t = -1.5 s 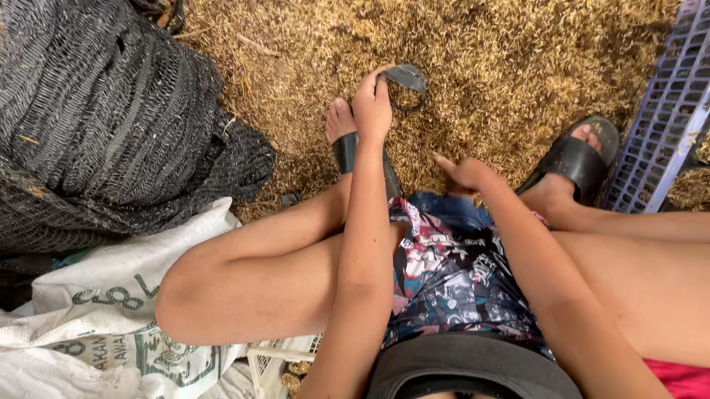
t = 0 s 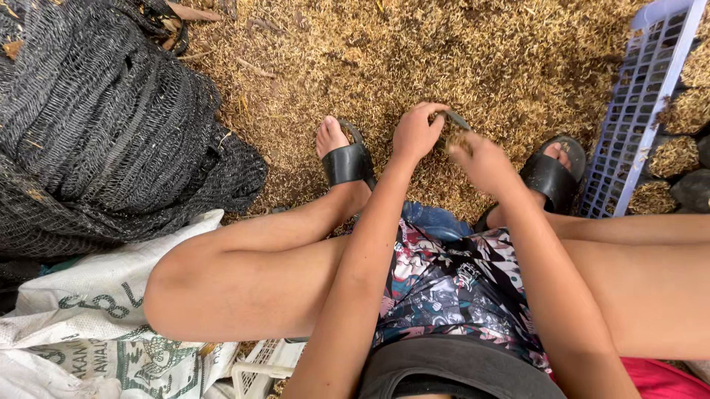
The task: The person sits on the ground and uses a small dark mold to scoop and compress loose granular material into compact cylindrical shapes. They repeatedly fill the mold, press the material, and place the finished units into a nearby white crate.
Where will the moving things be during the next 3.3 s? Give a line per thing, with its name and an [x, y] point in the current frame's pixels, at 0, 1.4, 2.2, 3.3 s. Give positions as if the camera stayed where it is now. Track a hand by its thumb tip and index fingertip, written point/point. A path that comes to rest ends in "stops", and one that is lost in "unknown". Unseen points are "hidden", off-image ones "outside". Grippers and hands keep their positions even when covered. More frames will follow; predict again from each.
left hand: [441, 118]/[446, 111] [453, 115]/[445, 96] [440, 116]/[434, 118] [436, 114]/[435, 103]
right hand: [444, 150]/[453, 140] [453, 147]/[480, 127] [422, 166]/[445, 118] [438, 153]/[460, 123]

